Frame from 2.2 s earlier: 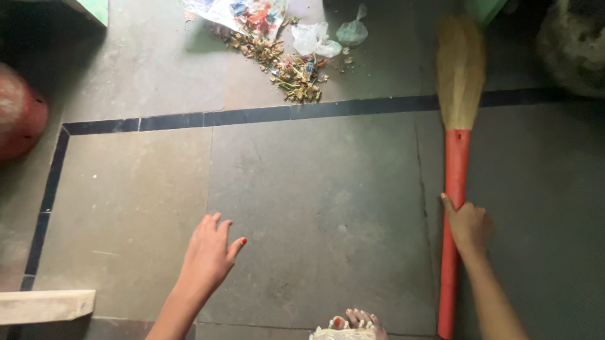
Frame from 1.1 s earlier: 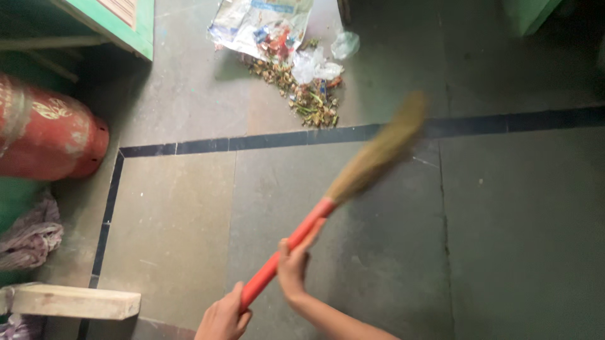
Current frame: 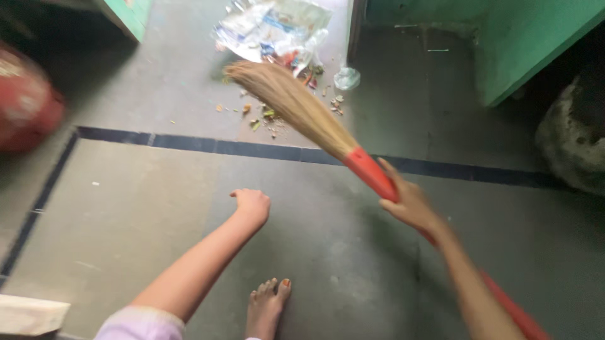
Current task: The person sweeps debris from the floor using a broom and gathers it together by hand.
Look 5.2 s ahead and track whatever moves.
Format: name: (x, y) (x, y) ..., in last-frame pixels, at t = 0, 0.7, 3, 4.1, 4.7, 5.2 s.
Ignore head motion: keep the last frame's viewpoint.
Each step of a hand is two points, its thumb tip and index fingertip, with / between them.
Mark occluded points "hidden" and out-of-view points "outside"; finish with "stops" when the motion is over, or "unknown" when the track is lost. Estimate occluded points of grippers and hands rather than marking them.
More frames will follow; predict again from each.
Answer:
grass broom with red handle: (378, 181) (491, 209) (451, 135) (409, 63) (463, 170) (479, 221)
crumpled newspaper sheet: (269, 30) (252, 22) stops
green louvered door panel: (356, 24) (356, 24) (353, 26) hidden hidden (428, 35)
left hand: (263, 210)/(258, 201) (276, 167)/(262, 156) outside unknown
right hand: (382, 204)/(384, 158) (487, 230)/(508, 210) (441, 146)/(451, 133) (409, 47)/(409, 46) (451, 178)/(467, 165) (457, 230)/(480, 216)

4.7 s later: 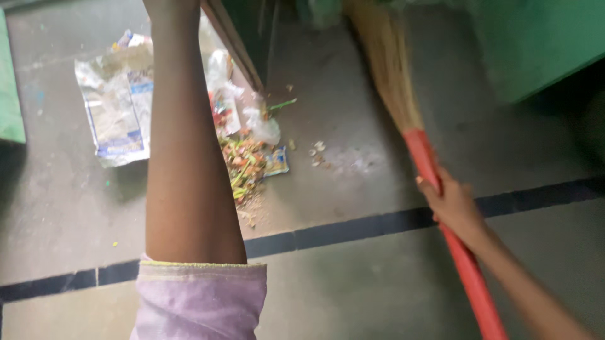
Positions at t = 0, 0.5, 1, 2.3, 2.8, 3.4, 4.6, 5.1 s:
grass broom with red handle: (427, 168) (476, 227) (430, 284) (239, 199) (230, 194) (223, 193) (186, 207) (274, 195)
crumpled newspaper sheet: (130, 106) (130, 106) (130, 106) (130, 106) (130, 106) (102, 117) (61, 183) (45, 215)
pile of vegetable scraps and debris: (244, 165) (244, 165) (244, 165) (244, 165) (169, 172) (168, 170) (161, 181) (169, 180)
green louvered door panel: hidden (294, 47) (303, 23) outside stops
small knotted clear plastic bag: (264, 127) (264, 127) (264, 127) (264, 127) (133, 83) (108, 90) hidden hidden
right hand: (418, 185)/(430, 159) (454, 249)/(475, 220) (424, 308)/(441, 272) (224, 195)/(235, 172) (212, 191)/(223, 168) (202, 192)/(213, 162) (167, 206)/(183, 203) (271, 214)/(276, 183)

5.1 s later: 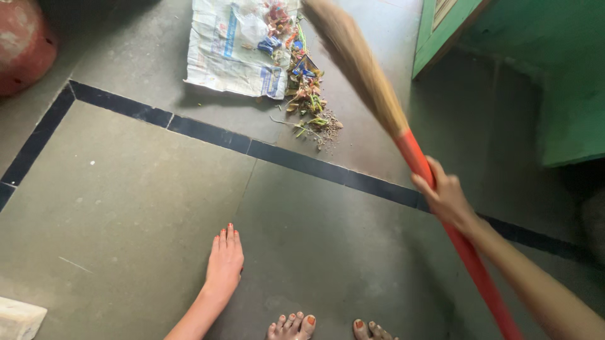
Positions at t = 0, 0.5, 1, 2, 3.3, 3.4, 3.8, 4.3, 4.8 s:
grass broom with red handle: (421, 165) (438, 226) (410, 119) (412, 147) (386, 297) (400, 288) (404, 191) (322, 218) (230, 269)
crumpled newspaper sheet: (236, 45) (236, 45) (218, 43) (229, 51) stops
pile of vegetable scraps and debris: (307, 99) (307, 99) (322, 57) (286, 87) stops
left hand: (233, 264)/(232, 229) (227, 273)/(229, 235) (228, 274)/(229, 237) (219, 243)/(210, 214) (165, 217)/(142, 194) (167, 216)/(145, 193) (175, 223)/(157, 199) (106, 235)/(85, 218) outside
right hand: (414, 178)/(422, 157) (445, 239)/(444, 215) (397, 128)/(417, 125) (402, 153)/(411, 160) (391, 307)/(399, 282) (404, 303)/(410, 278) (398, 203)/(409, 208) (320, 236)/(334, 221) (233, 287)/(251, 281)

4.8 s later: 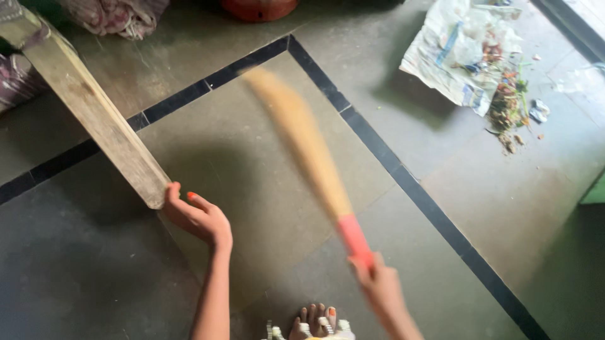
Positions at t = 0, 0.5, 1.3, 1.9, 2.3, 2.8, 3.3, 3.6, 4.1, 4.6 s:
grass broom with red handle: (357, 246) (380, 197) (259, 216) (347, 163) (385, 169) (394, 132) (315, 48) (325, 64) (394, 136) (470, 150)
crumpled newspaper sheet: (458, 52) (458, 52) (458, 52) (458, 52) (458, 52) (458, 52) (458, 52) (458, 52) (458, 52) (533, 84)
pile of vegetable scraps and debris: (509, 109) (509, 109) (509, 109) (509, 109) (509, 109) (509, 109) (509, 109) (509, 109) (509, 109) (492, 135)
left hand: (196, 196)/(182, 182) (216, 183)/(204, 170) (175, 267)/(155, 257) (155, 285)/(144, 271) (267, 171)/(260, 150) (318, 151)/(320, 126) (322, 154)/(325, 131) (321, 166)/(325, 130) (311, 164)/(322, 129) (309, 163)/(316, 134)
right hand: (356, 261)/(368, 266) (373, 200)/(379, 215) (257, 213)/(270, 226) (349, 153)/(347, 181) (399, 161)/(382, 184) (388, 136)/(388, 137) (309, 43)/(310, 37) (331, 46)/(331, 50) (391, 113)/(388, 123) (469, 138)/(465, 144)

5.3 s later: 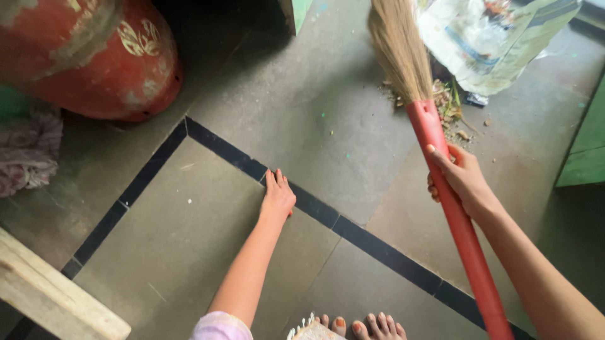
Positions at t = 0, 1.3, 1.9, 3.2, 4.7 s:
grass broom with red handle: (437, 151) (400, 98) (399, 77) (440, 177) (430, 136)
crumpled newspaper sheet: (492, 40) (489, 59) stops
left hand: (283, 209)/(283, 175) (278, 197)/(278, 177) (278, 195)/(278, 177) (198, 157)/(192, 151) (139, 160)/(139, 153)
right hand: (429, 147)/(428, 151) (392, 106)/(400, 107) (384, 61)/(393, 73) (376, 320)/(370, 305) (419, 146)/(441, 144)

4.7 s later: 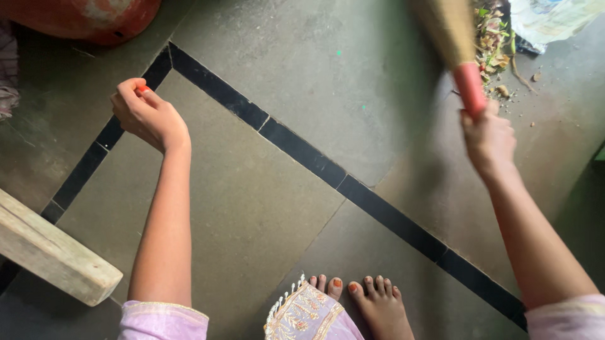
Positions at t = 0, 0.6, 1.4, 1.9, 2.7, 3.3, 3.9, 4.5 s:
grass broom with red handle: (475, 99) (487, 189) (568, 90) outside outside (482, 269) (590, 137) outside
crumpled newspaper sheet: (553, 19) (553, 19) (553, 19) (553, 19) (553, 19) (553, 19) outside outside
pile of vegetable scraps and debris: (492, 45) (492, 45) (533, 57) (546, 26) stops
left hand: (142, 94)/(142, 85) (243, 123)/(234, 104) (253, 124)/(241, 108) (252, 124)/(241, 109) (257, 130)/(249, 122) (258, 128)/(255, 121) (309, 177)/(334, 149) (339, 74)/(346, 52)
right hand: (461, 110)/(486, 110) (476, 200)/(489, 202) (359, 298)/(350, 284) (363, 295)/(355, 281) (362, 291)/(356, 279) (475, 273)/(493, 266) (561, 127)/(590, 131) outside

